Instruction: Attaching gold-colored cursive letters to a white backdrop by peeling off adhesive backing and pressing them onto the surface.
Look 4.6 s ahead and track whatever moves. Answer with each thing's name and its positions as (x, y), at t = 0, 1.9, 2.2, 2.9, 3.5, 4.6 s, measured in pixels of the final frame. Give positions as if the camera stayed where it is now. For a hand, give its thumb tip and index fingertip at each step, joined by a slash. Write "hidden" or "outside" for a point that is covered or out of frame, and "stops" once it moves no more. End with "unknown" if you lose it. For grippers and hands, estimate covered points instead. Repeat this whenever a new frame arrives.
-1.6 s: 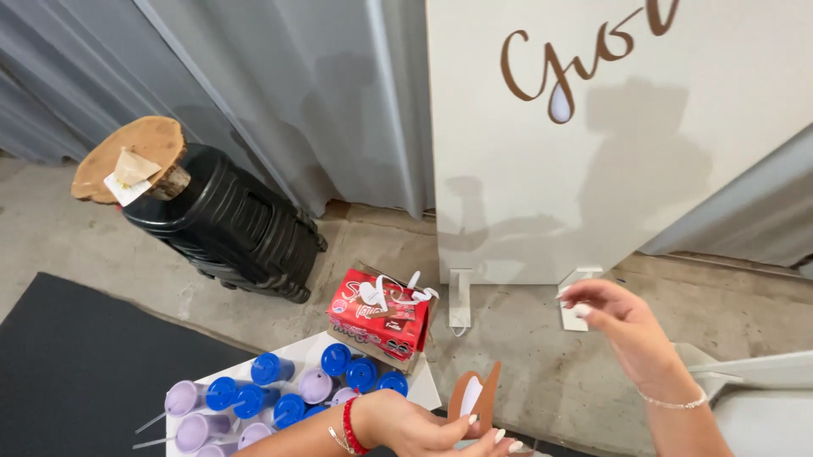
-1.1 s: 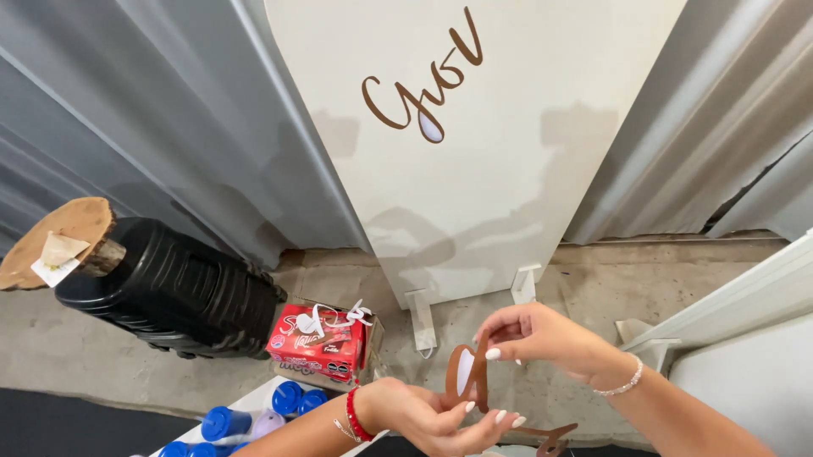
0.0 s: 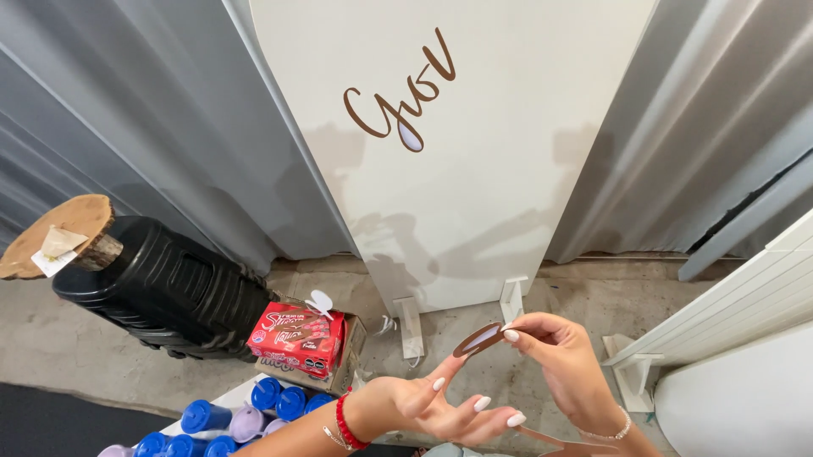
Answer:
gold cursive letter a: (480, 340) (489, 173) (501, 106) (478, 57) (468, 51) (465, 49)
gold cursive letter n: (569, 446) hidden hidden (436, 275) (450, 264) (454, 270)
right hand: (508, 334)/(505, 332) (496, 168)/(500, 138) (505, 98)/(506, 86) (482, 42)/(483, 38) (474, 44)/(498, 16) (473, 41)/(496, 16)

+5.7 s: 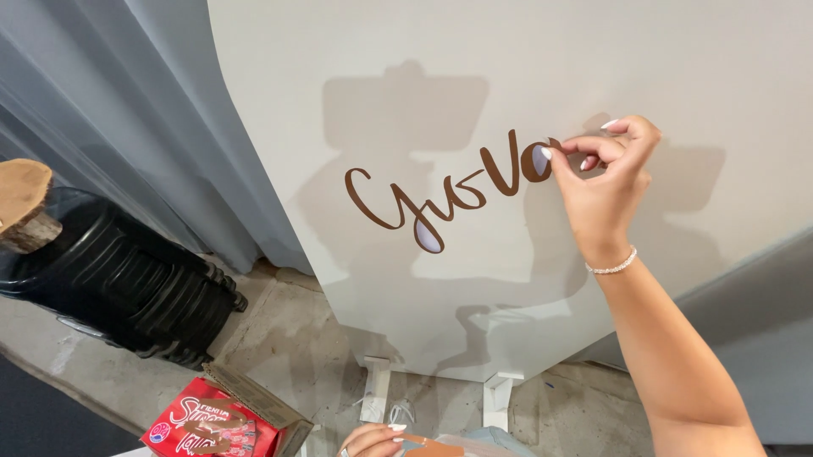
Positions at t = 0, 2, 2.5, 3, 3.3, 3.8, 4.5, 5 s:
gold cursive letter n: (436, 448) (428, 444) (434, 440) (419, 434) (439, 414) (467, 377) (482, 442) outside
left hand: outside/(401, 442) (393, 452)/(398, 437) (402, 444)/(405, 437) (400, 444)/(406, 433) (404, 396)/(409, 391) (439, 374)/(441, 368) (400, 433)/(429, 430) outside
right hand: (552, 150)/(611, 135) (524, 178)/(548, 141) (537, 215)/(568, 186) (497, 211)/(513, 178) (493, 227)/(511, 193) (503, 331)/(480, 333) (480, 417)/(484, 429) outside

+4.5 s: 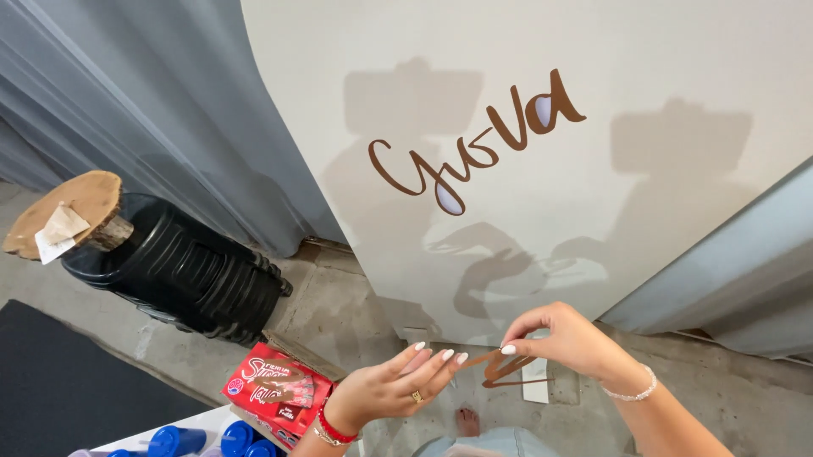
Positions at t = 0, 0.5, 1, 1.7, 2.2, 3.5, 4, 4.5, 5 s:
gold cursive letter n: (506, 367) outside outside outside outside (656, 96) (651, 76) (677, 69) (677, 72)
left hand: (433, 363)/(458, 358) (451, 432)/(458, 405) outside/(470, 444) outside/(444, 410) outside (549, 198)/(562, 173) (582, 173)/(577, 145) (585, 166)/(584, 137) (593, 167)/(589, 138)
right hand: (502, 347)/(507, 357) (497, 427)/(485, 433) outside outside/(612, 448) outside (633, 122)/(688, 61) (633, 95)/(700, 36) (645, 89)/(664, 89) (652, 91)/(676, 92)

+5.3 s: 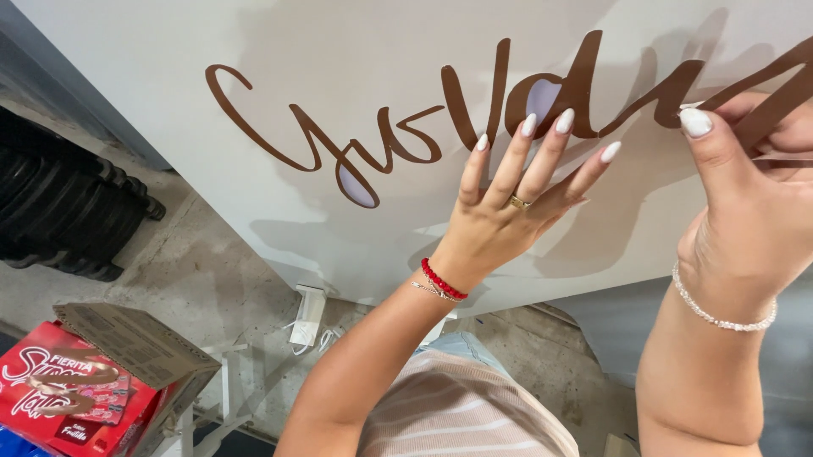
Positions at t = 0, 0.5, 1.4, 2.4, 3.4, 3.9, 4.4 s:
gold cursive letter n: (743, 95) (740, 96) (734, 91) (698, 65) (659, 81) (656, 82) (709, 54)
left hand: (596, 185)/(609, 150) (605, 188)/(611, 139) (595, 188)/(590, 143) (617, 144)/(612, 145) (606, 111)/(652, 79) (602, 144)/(639, 85) (630, 151)/(684, 62)
right hand: (690, 112)/(721, 131) (690, 117)/(717, 129) (679, 101)/(778, 86) (692, 106)/outside (639, 137)/(785, 157) (644, 161)/outside (660, 175)/outside

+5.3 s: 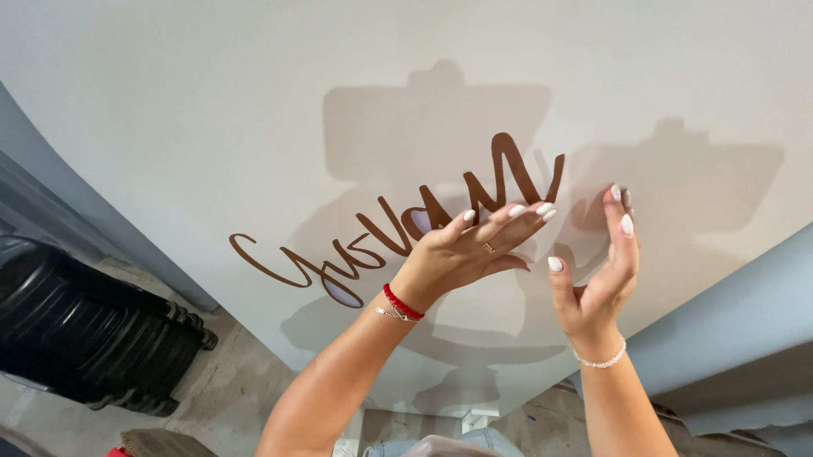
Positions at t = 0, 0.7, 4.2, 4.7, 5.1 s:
left hand: (533, 263)/(552, 208) (546, 265)/(562, 191) unknown

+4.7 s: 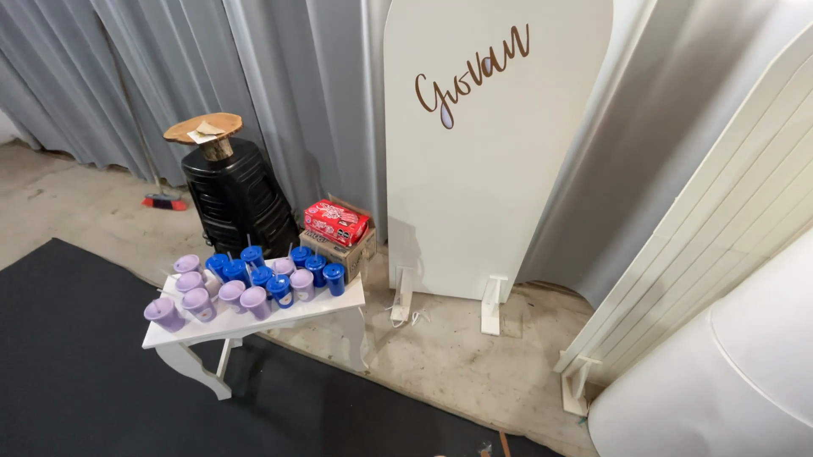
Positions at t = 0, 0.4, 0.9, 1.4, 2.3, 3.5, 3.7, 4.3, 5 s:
gold cursive letter n: hidden hidden outside outside (474, 321) (472, 247) (473, 248) (469, 257) (473, 259)

